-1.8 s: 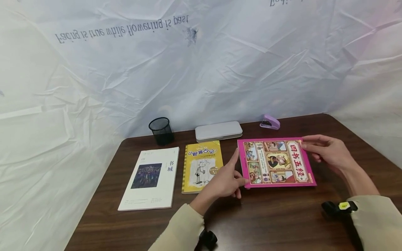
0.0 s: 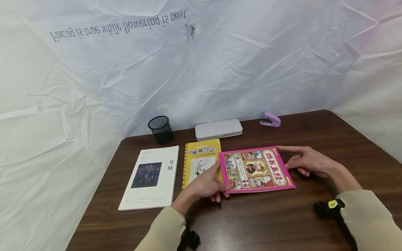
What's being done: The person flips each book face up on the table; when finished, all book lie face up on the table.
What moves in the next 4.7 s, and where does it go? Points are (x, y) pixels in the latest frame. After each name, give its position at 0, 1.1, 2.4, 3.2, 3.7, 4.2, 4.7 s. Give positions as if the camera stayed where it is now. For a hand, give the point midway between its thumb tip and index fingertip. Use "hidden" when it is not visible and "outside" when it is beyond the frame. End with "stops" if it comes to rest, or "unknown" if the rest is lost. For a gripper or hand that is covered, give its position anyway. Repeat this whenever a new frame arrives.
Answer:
pink illustrated book: (256, 169) (253, 171) (252, 171) (251, 171) (247, 170) stops
left hand: (228, 171) (224, 173) (219, 161) (218, 163) (215, 168) (214, 173) (214, 178)
right hand: (285, 156) (281, 160) (288, 178) (286, 174) (283, 170) (281, 166) (281, 163)

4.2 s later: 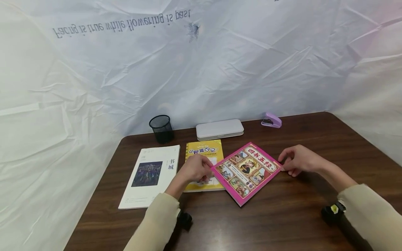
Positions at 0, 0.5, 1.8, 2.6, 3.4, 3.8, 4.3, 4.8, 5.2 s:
pink illustrated book: (246, 172) (246, 173) (249, 170) (252, 168) (253, 166) (253, 165) (254, 163) stops
left hand: (215, 173) (216, 178) (228, 179) (232, 181) (234, 180) (235, 179) (237, 176) stops
right hand: (282, 167) (282, 164) (272, 159) (273, 158) (272, 157) (273, 159) (274, 158) stops

